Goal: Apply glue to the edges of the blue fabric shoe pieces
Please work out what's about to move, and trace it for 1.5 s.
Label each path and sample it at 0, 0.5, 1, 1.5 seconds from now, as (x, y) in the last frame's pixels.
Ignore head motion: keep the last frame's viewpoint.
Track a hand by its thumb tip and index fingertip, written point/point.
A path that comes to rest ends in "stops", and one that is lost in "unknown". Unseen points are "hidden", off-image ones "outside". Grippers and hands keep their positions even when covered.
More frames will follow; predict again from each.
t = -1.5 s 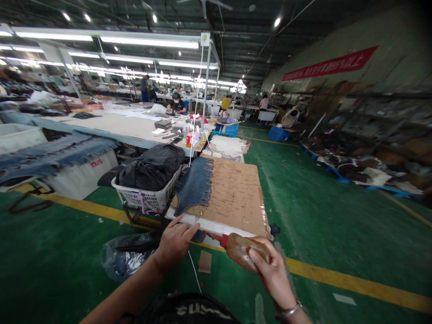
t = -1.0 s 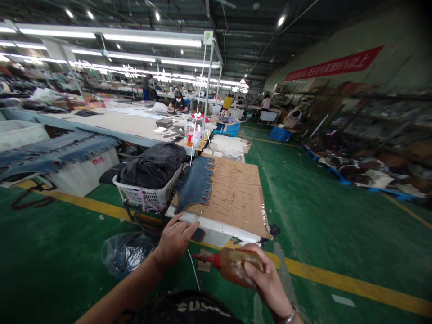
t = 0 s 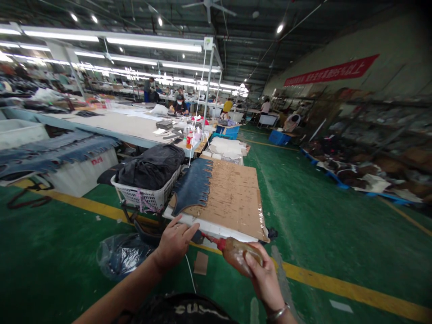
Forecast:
amber glue bottle with red nozzle: (238, 255) (239, 270) (256, 263) (273, 275)
blue fabric shoe piece: (161, 238) (170, 240) (177, 248) (188, 254)
left hand: (191, 233)/(199, 226) (198, 235)/(205, 228) (206, 240)/(215, 233) (217, 245)/(224, 237)
right hand: (247, 255)/(245, 248) (249, 268)/(243, 258) (266, 264)/(261, 254) (285, 276)/(277, 264)

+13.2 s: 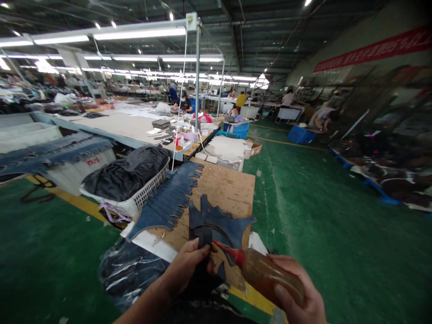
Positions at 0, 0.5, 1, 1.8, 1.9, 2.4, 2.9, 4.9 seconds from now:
amber glue bottle with red nozzle: (267, 276) (264, 274) (255, 265) (264, 266) (268, 275) (273, 266) (263, 280) hidden
blue fabric shoe piece: (203, 270) (200, 274) (200, 274) (201, 281) (202, 281) (204, 271) (203, 256) (197, 204)
left hand: (211, 244)/(214, 252) (208, 247)/(211, 255) (210, 250)/(212, 259) (210, 254)/(211, 264) (211, 253)/(212, 263) (213, 254)/(216, 256) (199, 247)/(213, 238) (200, 202)/(207, 205)
right hand: (276, 283)/(273, 266) (271, 282)/(269, 266) (259, 276)/(260, 262) (270, 275)/(270, 263) (273, 281)/(272, 267) (284, 270)/(278, 257) (274, 277)/(263, 263) unknown

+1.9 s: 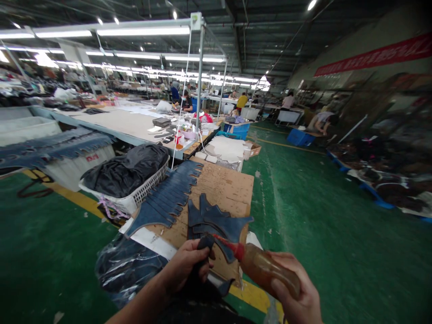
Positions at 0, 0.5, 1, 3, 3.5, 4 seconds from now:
amber glue bottle with red nozzle: (265, 269) (270, 261) (260, 275) hidden hidden (232, 249)
blue fabric shoe piece: (201, 274) (204, 265) (202, 252) (198, 201) hidden hidden
left hand: (210, 248)/(211, 257) (212, 249)/(215, 251) (199, 242)/(212, 234) (200, 199)/(207, 203) unknown
right hand: (270, 275)/(269, 262) (281, 264)/(275, 253) (270, 271)/(260, 259) unknown

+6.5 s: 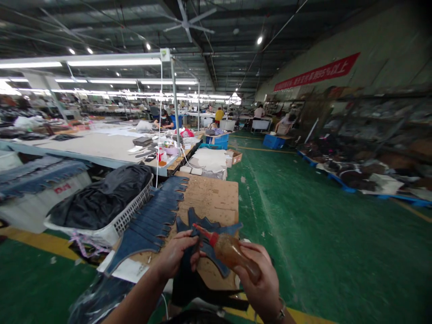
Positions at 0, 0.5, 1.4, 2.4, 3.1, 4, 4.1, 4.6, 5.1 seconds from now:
amber glue bottle with red nozzle: (232, 254) (246, 255) (254, 254) (241, 264) (236, 277) (228, 273) (229, 271) (219, 264) (172, 274)
blue fabric shoe piece: (186, 273) (187, 265) (192, 252) (190, 255) (191, 255) (187, 256) (185, 255) (176, 257) (162, 245)
left hand: (200, 237)/(199, 243) (197, 231)/(196, 238) (195, 243)/(201, 242) (184, 245)/(197, 240) (182, 246)/(194, 241) (178, 248)/(189, 244) (177, 249)/(188, 245) (167, 243)/(175, 239) (178, 233)/(182, 234)
right hand: (240, 263)/(241, 252) (251, 264)/(251, 253) (262, 254)/(258, 245) (251, 262)/(246, 251) (247, 272)/(237, 262) (235, 264)/(231, 259) (236, 264)/(230, 258) (224, 259)/(222, 253) (172, 270)/(170, 247)

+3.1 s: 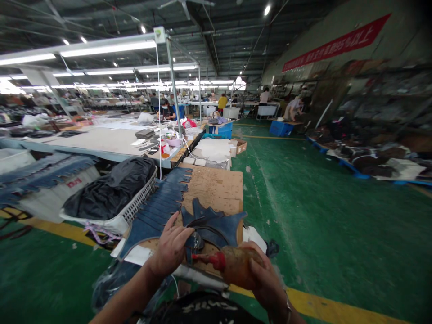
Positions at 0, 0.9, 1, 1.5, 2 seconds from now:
amber glue bottle with red nozzle: (238, 266) (230, 262) (231, 260) (221, 253) (176, 262)
blue fabric shoe piece: (192, 246) (188, 246) (187, 246) (178, 247) (164, 236)
left hand: (183, 237)/(195, 232) (179, 239)/(190, 235) (178, 240)/(189, 236) (169, 233)/(177, 230) (179, 224)/(183, 225)
right hand: (249, 262)/(240, 251) (237, 254)/(233, 249) (238, 254)/(233, 248) (226, 248)/(224, 242) (175, 259)/(173, 237)

